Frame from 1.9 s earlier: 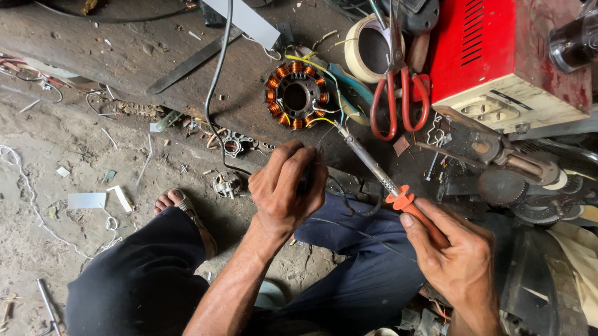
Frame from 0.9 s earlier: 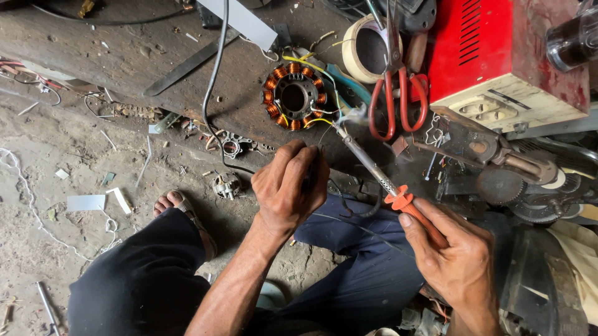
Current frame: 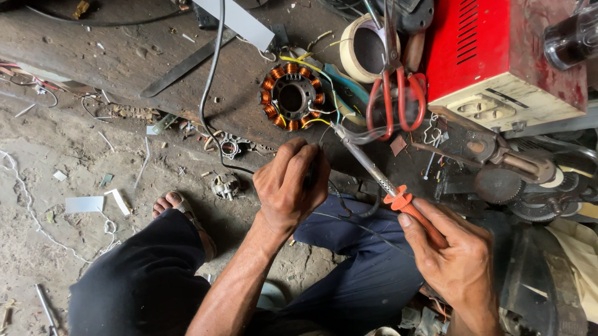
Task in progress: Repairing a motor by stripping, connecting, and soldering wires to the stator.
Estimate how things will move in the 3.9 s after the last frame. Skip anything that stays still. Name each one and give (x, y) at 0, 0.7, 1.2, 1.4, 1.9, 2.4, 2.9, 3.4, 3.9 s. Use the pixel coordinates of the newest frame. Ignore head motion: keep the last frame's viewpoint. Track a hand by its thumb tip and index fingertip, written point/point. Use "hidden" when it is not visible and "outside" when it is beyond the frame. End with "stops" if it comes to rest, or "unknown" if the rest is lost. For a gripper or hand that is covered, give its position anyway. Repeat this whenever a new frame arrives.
orange-handled soldering iron: (395, 194) (396, 193) (396, 194) (396, 194) (396, 193) (402, 191) (398, 191) (396, 185) (240, 239)
blue solder wire spool: (310, 176) (313, 174) (314, 173) (314, 171) (313, 168) (294, 169) (173, 216) (169, 215) outside
left hand: (321, 148)/(315, 150) (324, 147)/(319, 148) (326, 145)/(320, 145) (325, 143)/(320, 144) (327, 142)/(322, 139) (313, 146)/(304, 139) (186, 174)/(181, 174) (187, 173)/(179, 172) outside
right hand: (406, 215)/(411, 199) (406, 215)/(412, 197) (406, 215)/(411, 197) (406, 215)/(413, 198) (407, 214)/(412, 197) (413, 213)/(422, 194) (406, 212)/(413, 194) (407, 207)/(415, 188) (257, 244)/(249, 231)

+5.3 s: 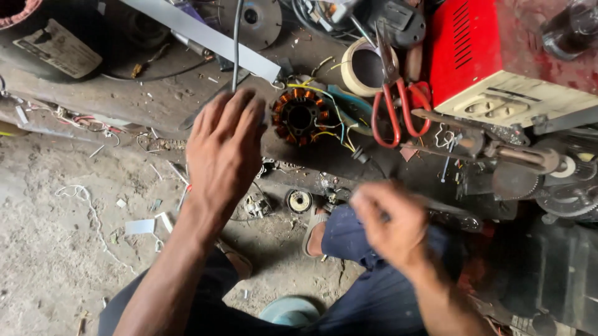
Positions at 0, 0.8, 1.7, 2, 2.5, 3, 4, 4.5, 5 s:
copper-wound stator with attached cable: (300, 117) (303, 110) (315, 102) (298, 101) (304, 98) (305, 103) stops
left hand: (260, 117)/(262, 97) (311, 141)/(312, 130) (324, 130)/(354, 104) (335, 119)/(339, 107) (328, 109)/(325, 112) (311, 142)/(326, 121) (322, 136)/(323, 131) (320, 133)/(324, 127) (328, 127)/(326, 127)
right hand: (359, 199)/(356, 196) (348, 152)/(359, 129) (349, 143)/(348, 146) (348, 143)/(348, 144) (339, 137)/(336, 137) (345, 129)/(346, 141) (349, 136)/(351, 131) (350, 137)/(343, 130) (342, 136)/(338, 131)

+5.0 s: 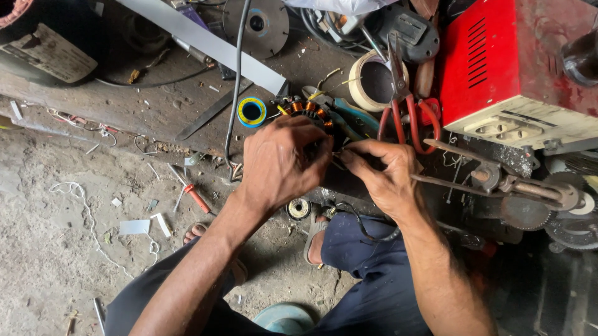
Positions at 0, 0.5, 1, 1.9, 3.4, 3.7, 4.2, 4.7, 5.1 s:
left hand: (330, 149)/(328, 147) (327, 156)/(336, 148) (327, 151)/(330, 127) (331, 156)/(337, 147) (322, 148)/(328, 142) (324, 152)/(328, 144) (322, 150)/(328, 146) (318, 151)/(329, 146) (314, 148)/(328, 146)

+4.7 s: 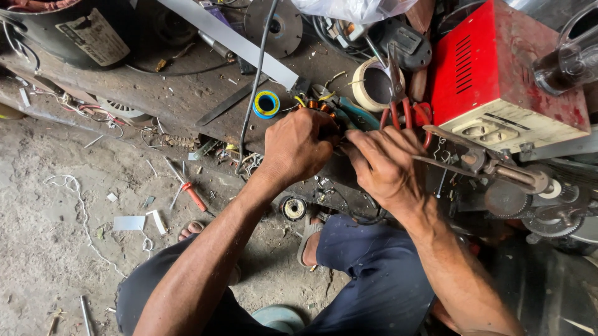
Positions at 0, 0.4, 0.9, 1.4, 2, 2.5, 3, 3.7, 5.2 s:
right hand: (350, 144)/(345, 135) (350, 141)/(347, 137) (347, 148)/(342, 146) (346, 153)/(337, 148) (349, 140)/(347, 144) (346, 138)/(347, 149) (341, 149)/(348, 143) (343, 145)/(334, 148) (344, 144)/(346, 148)

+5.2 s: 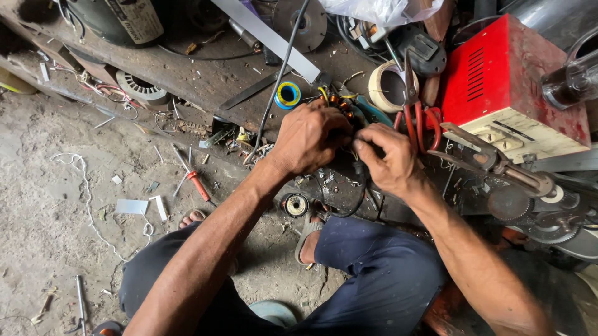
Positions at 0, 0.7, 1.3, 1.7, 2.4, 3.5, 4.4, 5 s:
copper-wound stator with attached cable: (333, 107) (334, 108) (328, 108) (332, 109) (330, 109) (326, 117) (328, 119) (324, 118)
red-handled scissors: (412, 105) (412, 105) (412, 105) (412, 105) (412, 105) (394, 174) (380, 171) (401, 129)
left hand: (347, 141)/(346, 137) (348, 139)/(348, 136) (347, 138)/(346, 134) (350, 139)/(344, 134) (349, 141)/(345, 140) (353, 182)/(342, 146) (353, 189)/(346, 151) (308, 154)/(307, 136)
right hand: (357, 139)/(358, 143) (357, 143)/(356, 138) (346, 152)/(345, 149) (354, 145)/(352, 141) (349, 145)/(348, 140) (386, 191)/(403, 180) (378, 190)/(401, 182) (378, 188)/(380, 187)

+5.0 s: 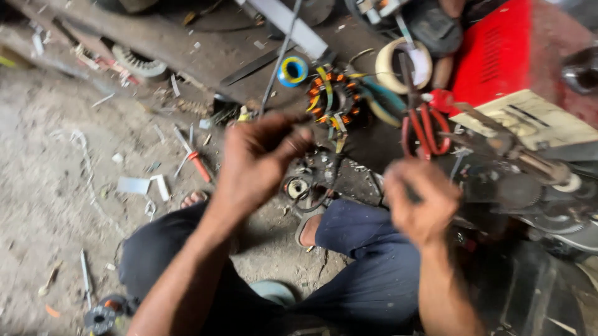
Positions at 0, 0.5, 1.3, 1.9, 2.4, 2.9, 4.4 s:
orange-handled soldering iron: (192, 155) (191, 158) (241, 216) (368, 232) (381, 199) (396, 192) (367, 199)
blue solder wire spool: (292, 71) (292, 71) (292, 71) (279, 150) (332, 211) hidden hidden
left hand: (316, 135)/(315, 116) (11, 106)/outside (207, 96)/(209, 78) (272, 142)/(280, 150) (347, 219)/(348, 214) (305, 155)/(302, 171) (314, 146)/(313, 142)
right hand: (385, 173)/(388, 172) (207, 183)/(209, 181) (241, 234)/(244, 231) (351, 251)/(348, 248) (352, 203)/(350, 220) (395, 214)/(391, 211) (370, 220)/(370, 214)

